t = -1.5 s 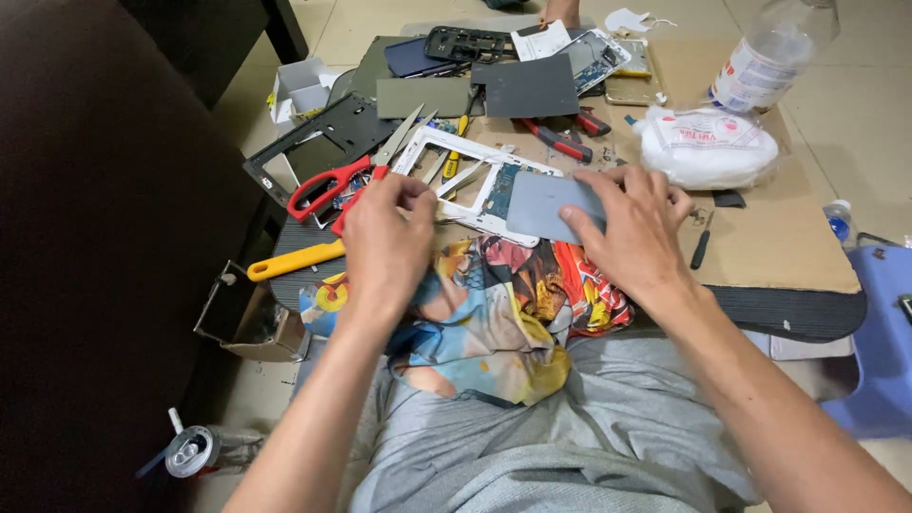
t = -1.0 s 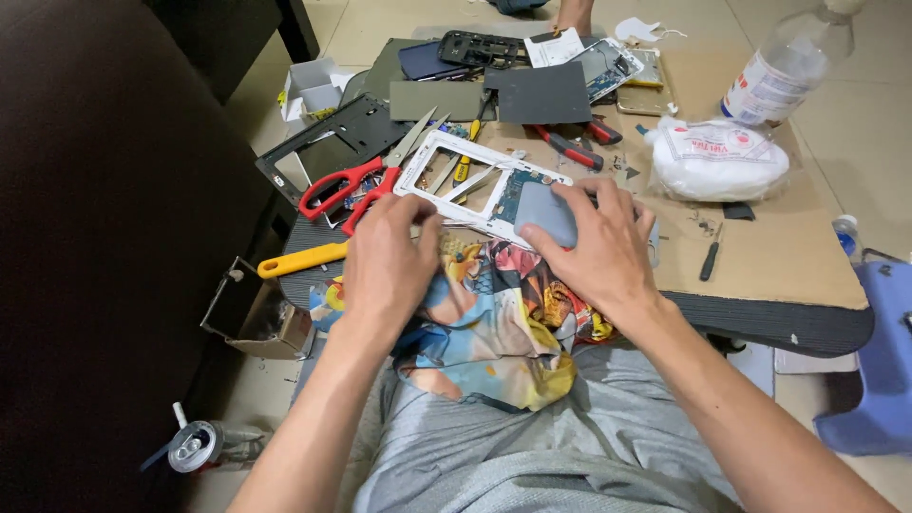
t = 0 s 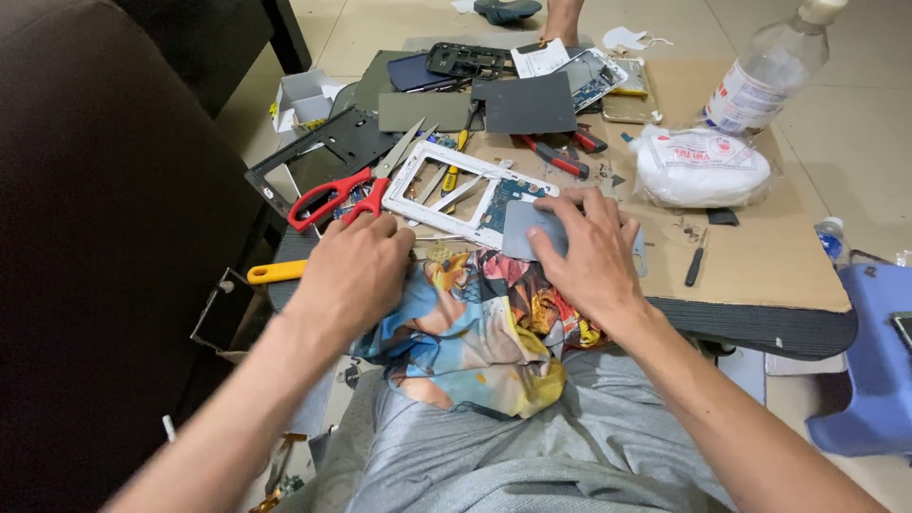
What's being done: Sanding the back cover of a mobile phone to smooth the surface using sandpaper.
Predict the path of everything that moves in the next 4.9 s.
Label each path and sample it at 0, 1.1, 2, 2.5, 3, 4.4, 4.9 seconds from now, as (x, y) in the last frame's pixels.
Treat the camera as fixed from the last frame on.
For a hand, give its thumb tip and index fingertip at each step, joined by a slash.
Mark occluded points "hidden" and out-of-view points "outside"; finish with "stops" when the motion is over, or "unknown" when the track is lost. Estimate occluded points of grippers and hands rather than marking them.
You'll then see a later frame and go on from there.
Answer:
yellow utility knife: (296, 271) (382, 297) (384, 283) (383, 282) (386, 282) (381, 270) (378, 278)
left hand: (396, 256)/(401, 249) (504, 249)/(485, 256) (492, 250)/(489, 252) (500, 255)/(489, 254) (499, 253)/(494, 258) (504, 253)/(490, 259) (495, 248)/(483, 250)

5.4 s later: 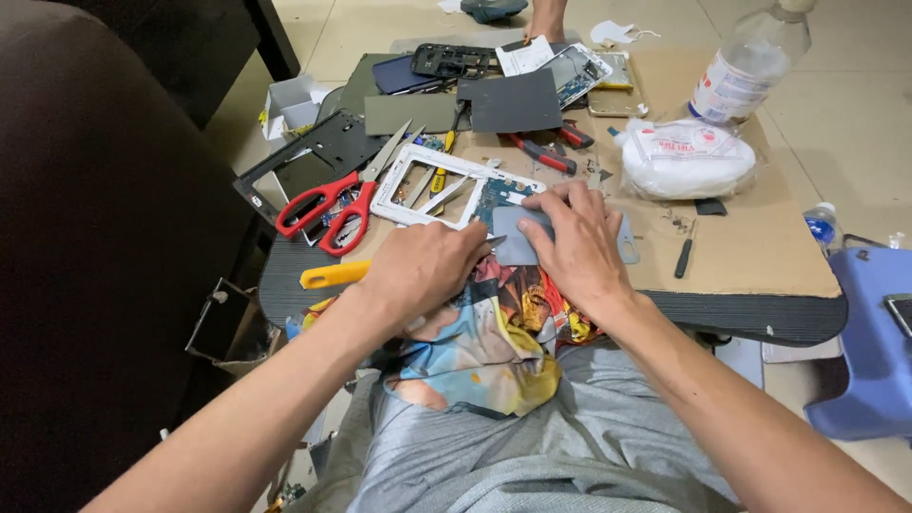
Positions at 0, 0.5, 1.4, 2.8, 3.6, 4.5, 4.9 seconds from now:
yellow utility knife: (355, 272) (357, 282) (358, 287) (359, 286) (362, 290) (356, 292) (337, 297)
left hand: (473, 244)/(464, 252) (480, 238)/(467, 247) (480, 239)/(465, 247) (484, 248)/(467, 254) (484, 249)/(474, 256) (482, 244)/(466, 249) (482, 225)/(480, 235)
right hand: (525, 218)/(525, 206) (525, 217)/(525, 204) (521, 214)/(520, 208) (521, 209)/(526, 208) (521, 208)/(525, 208) (523, 208)/(527, 210) (518, 196)/(533, 195)

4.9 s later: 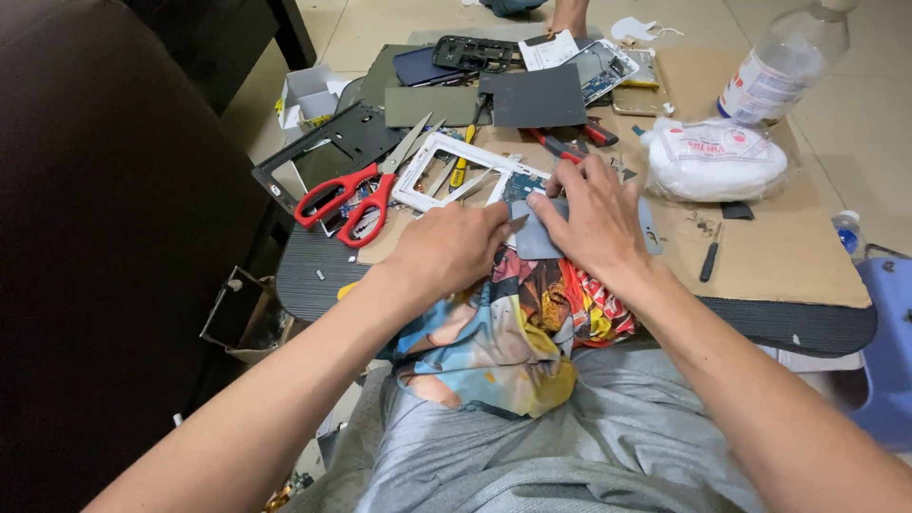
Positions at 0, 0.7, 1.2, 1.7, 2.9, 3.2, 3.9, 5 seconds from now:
yellow utility knife: (352, 289) (365, 288) (363, 284) (359, 284) (361, 288) (369, 291) (371, 292) (376, 305)
left hand: (501, 222)/(497, 232) (502, 231)/(480, 240) (497, 227)/(477, 239) (501, 228)/(483, 243) (510, 238)/(488, 255) (509, 239)/(482, 251) (511, 245)/(487, 259) (513, 244)/(491, 259)

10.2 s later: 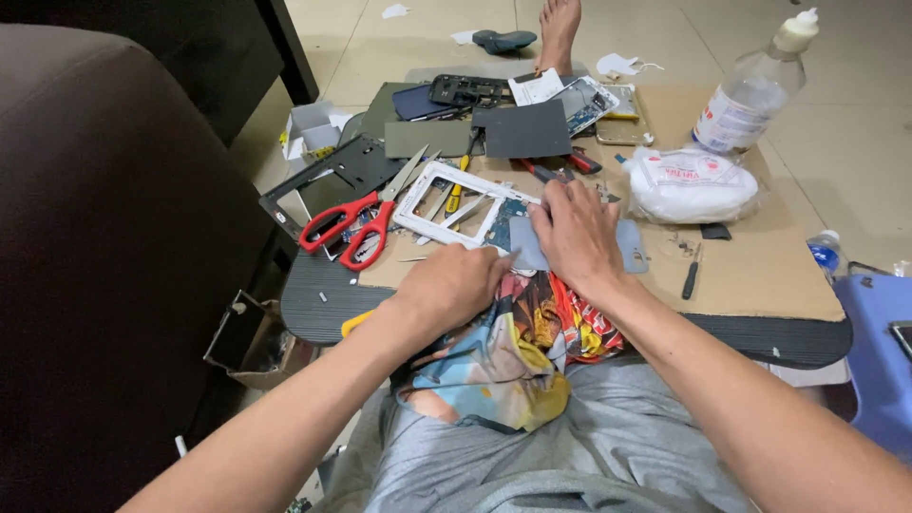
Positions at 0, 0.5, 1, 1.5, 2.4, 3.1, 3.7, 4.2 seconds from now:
yellow utility knife: (361, 319) (367, 310) (367, 313) (373, 313) (375, 315) (381, 329) (389, 346) (395, 354)

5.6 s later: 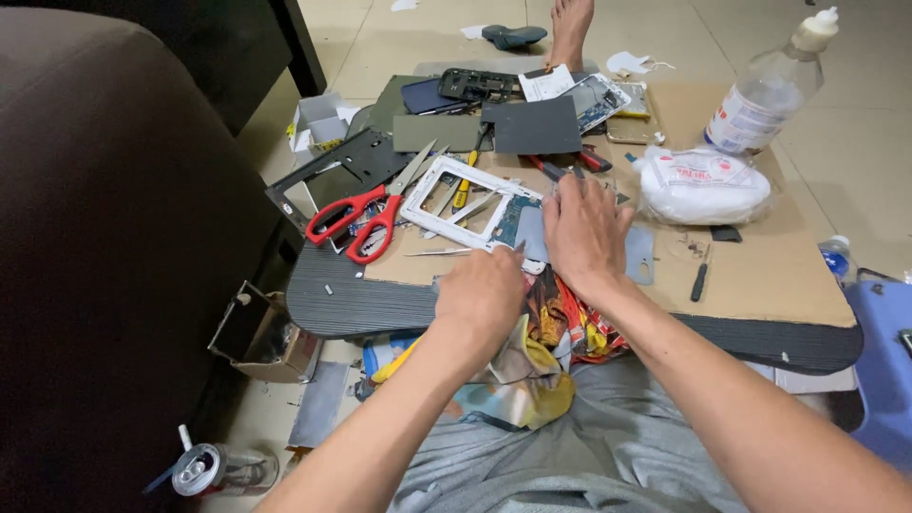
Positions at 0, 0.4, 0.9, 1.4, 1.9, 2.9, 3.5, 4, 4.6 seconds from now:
blue-gray phone back cover: (549, 238) (556, 241) (571, 248) (571, 260) stops
yellow utility knife: (402, 359) (389, 353) (502, 250) (509, 241) (514, 247) (512, 245) (510, 239) (514, 251) (520, 260)
left hand: (516, 258)/(499, 276) (492, 250)/(484, 269) (494, 254)/(494, 260) (495, 250)/(483, 266) (503, 257)/(486, 271) (506, 255)/(490, 272) (501, 248)/(488, 264) (511, 254)/(490, 278) (523, 258)/(513, 290)
right hand: (548, 196)/(558, 209) (553, 193)/(570, 208) (555, 265)/(581, 222) (549, 270)/(579, 239) stops

